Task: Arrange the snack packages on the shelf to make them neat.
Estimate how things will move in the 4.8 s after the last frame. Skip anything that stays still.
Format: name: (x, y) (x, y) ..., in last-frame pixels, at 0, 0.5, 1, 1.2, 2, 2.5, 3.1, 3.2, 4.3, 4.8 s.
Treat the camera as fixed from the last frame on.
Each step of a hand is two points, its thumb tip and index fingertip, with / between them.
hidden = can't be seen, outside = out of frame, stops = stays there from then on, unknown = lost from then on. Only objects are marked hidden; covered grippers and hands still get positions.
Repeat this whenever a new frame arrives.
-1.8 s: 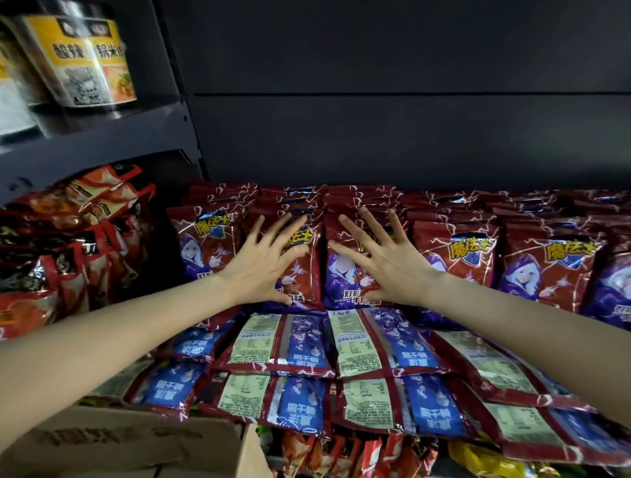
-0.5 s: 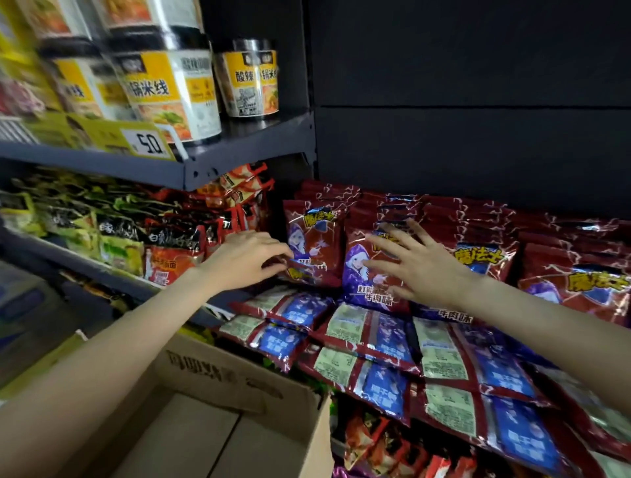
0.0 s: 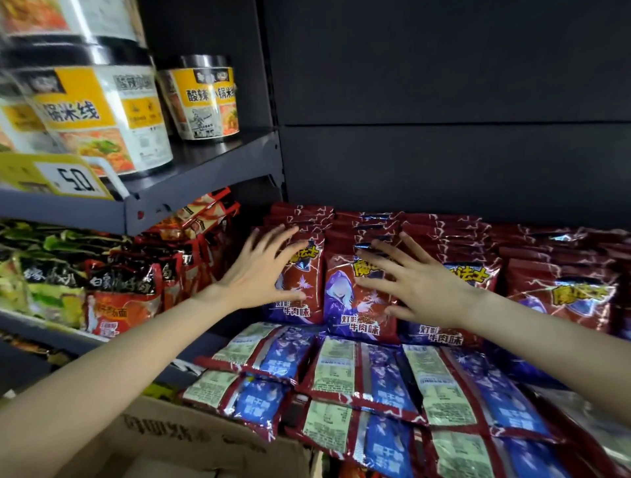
maroon and purple snack packet: (268, 351) (268, 351) (268, 351) (268, 351) (282, 295) (284, 290) (277, 290) (268, 284) stops
maroon and purple snack packet: (361, 375) (361, 375) (361, 375) (361, 375) (355, 306) (357, 304) (352, 304) stops
maroon and purple snack packet: (471, 389) (471, 389) (471, 389) (471, 389) (471, 389) (471, 389) (471, 389) (471, 389) (448, 322) (443, 318)
maroon and purple snack packet: (592, 424) (592, 424) (592, 424) (592, 424) (592, 424) (592, 424) (592, 424) (592, 424) (540, 331) (532, 334)
left hand: (307, 294)/(302, 239) (291, 307)/(308, 236) (289, 308)/(302, 233) (288, 302)/(292, 267) (289, 265)/(294, 242) (284, 336)/(301, 261) (299, 306)/(308, 268) (347, 313)/(341, 296) (472, 302)/(481, 266) (435, 369)/(487, 293)
right hand: (386, 313)/(360, 276) (389, 317)/(360, 278) (373, 319)/(357, 285) (360, 371)/(354, 340) (378, 282)/(357, 256) (373, 359)/(337, 302) (439, 360)/(416, 328) (497, 383)/(480, 361) (567, 287)/(564, 266) (541, 398)/(511, 310)

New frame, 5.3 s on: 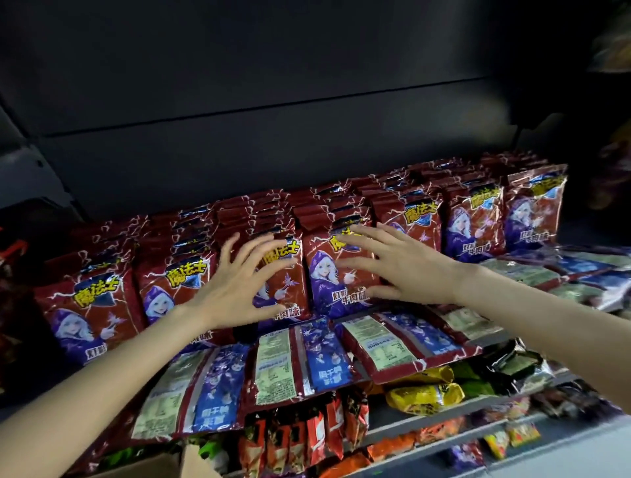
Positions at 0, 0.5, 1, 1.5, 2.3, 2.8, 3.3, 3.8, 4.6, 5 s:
maroon and purple snack packet: (469, 287) (480, 289) (433, 247) (431, 247) (421, 247) stops
maroon and purple snack packet: (542, 268) (595, 274) (543, 226) (503, 232) (503, 228) (529, 220) (507, 214) (490, 209) (493, 231) (492, 231)
maroon and purple snack packet: hidden hidden outside outside outside outside (630, 225) (581, 219) (554, 218) (566, 217)
maroon and purple snack packet: hidden (544, 294) (544, 294) (544, 294) (544, 294) (541, 290) (510, 274) (482, 260) (539, 288) (539, 288)
left hand: (289, 307)/(296, 255) (483, 309)/(458, 282) (421, 219)/(413, 211) (429, 247)/(436, 219) (421, 288)/(432, 223) (580, 275)/(555, 250) unknown
right hand: (363, 294)/(336, 259) (577, 287)/(555, 271) (520, 206)/(514, 199) (478, 195)/(471, 183) (488, 251)/(479, 198) (628, 254)/(610, 243) (589, 200)/(584, 195) (558, 181)/(549, 175) (534, 234)/(531, 183) (552, 229)/(545, 182)

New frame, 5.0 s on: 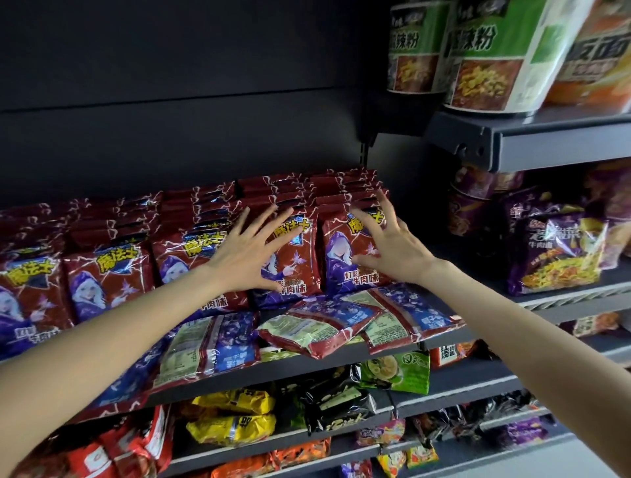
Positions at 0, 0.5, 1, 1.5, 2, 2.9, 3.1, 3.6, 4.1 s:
maroon and purple snack packet: (101, 379) (101, 379) (101, 379) (101, 379) (101, 379) (101, 379) (101, 379) (101, 379) (111, 297)
maroon and purple snack packet: (205, 347) (205, 347) (205, 347) (205, 347) (205, 347) (205, 347) (205, 347) (205, 347) (187, 284)
maroon and purple snack packet: (317, 324) (336, 323) (282, 276) (285, 276) (287, 268) stops
maroon and purple snack packet: (399, 315) (399, 315) (364, 260) (358, 259) (357, 256) (360, 257) stops
left hand: (286, 288)/(299, 218) (361, 362)/(360, 288) (286, 261)/(292, 226) (283, 318)/(304, 241) (283, 305)/(305, 237) (295, 309)/(313, 244) (266, 277)/(265, 253) outside/(46, 380) (60, 281)/(68, 266)
right hand: (352, 259)/(350, 208) (432, 343)/(422, 304) (378, 231)/(394, 209) (347, 283)/(371, 222) (345, 279)/(368, 217) (354, 282)/(372, 220) (341, 281)/(345, 239) (234, 361)/(220, 339) (207, 256)/(215, 244)

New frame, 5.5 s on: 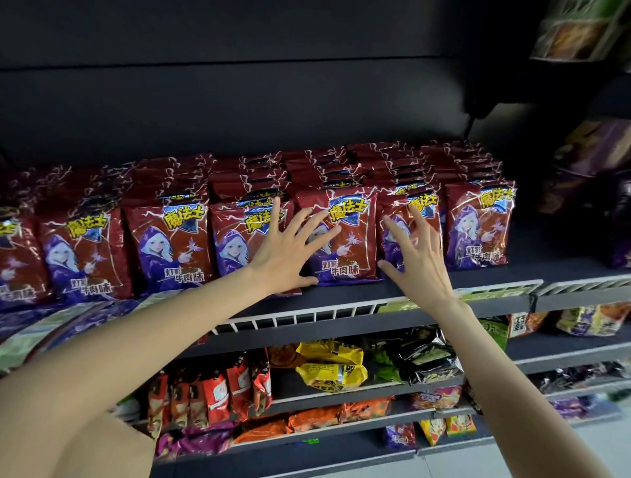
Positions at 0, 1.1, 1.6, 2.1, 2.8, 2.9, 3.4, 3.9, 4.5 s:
maroon and purple snack packet: (64, 335) (64, 335) (64, 335) (74, 335) (77, 273) (93, 269) (88, 268) (97, 263) (73, 263)
maroon and purple snack packet: (178, 320) (178, 320) (178, 320) (178, 320) (177, 252) (177, 252) (186, 253) stops
left hand: (325, 278)/(338, 219) (267, 296)/(278, 218) (267, 289)/(278, 215) (100, 310)/(112, 287) (31, 259)/(32, 221) (57, 250)/(65, 217) (98, 317)/(88, 224) (100, 306)/(102, 218) outside/(12, 266)
right hand: (383, 262)/(389, 219) (331, 280)/(326, 218) (341, 273)/(317, 221) (253, 341)/(224, 287) (175, 229)/(189, 199) (179, 230)/(185, 191) (160, 300)/(149, 231) (167, 302)/(151, 232) (103, 306)/(68, 264)

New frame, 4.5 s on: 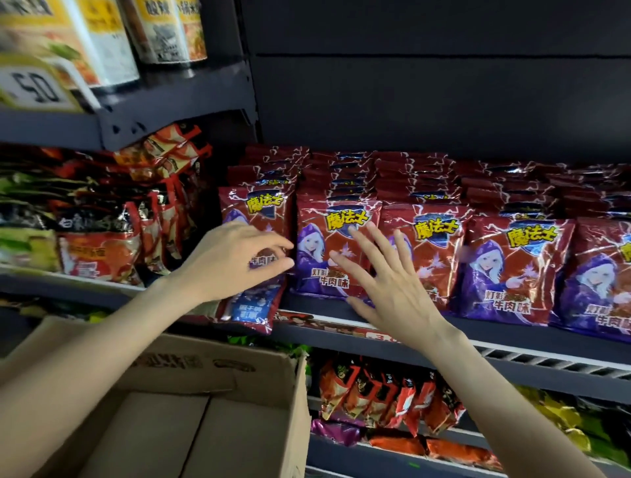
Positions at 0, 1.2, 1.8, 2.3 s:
maroon and purple snack packet: (242, 301) (251, 239) stops
left hand: (294, 258)/(296, 241) (261, 284)/(238, 207) (258, 280)/(241, 208) (299, 291)/(291, 224)
right hand: (350, 294)/(336, 247) (327, 294)/(310, 238) (325, 291)/(308, 238) (382, 294)/(388, 235)

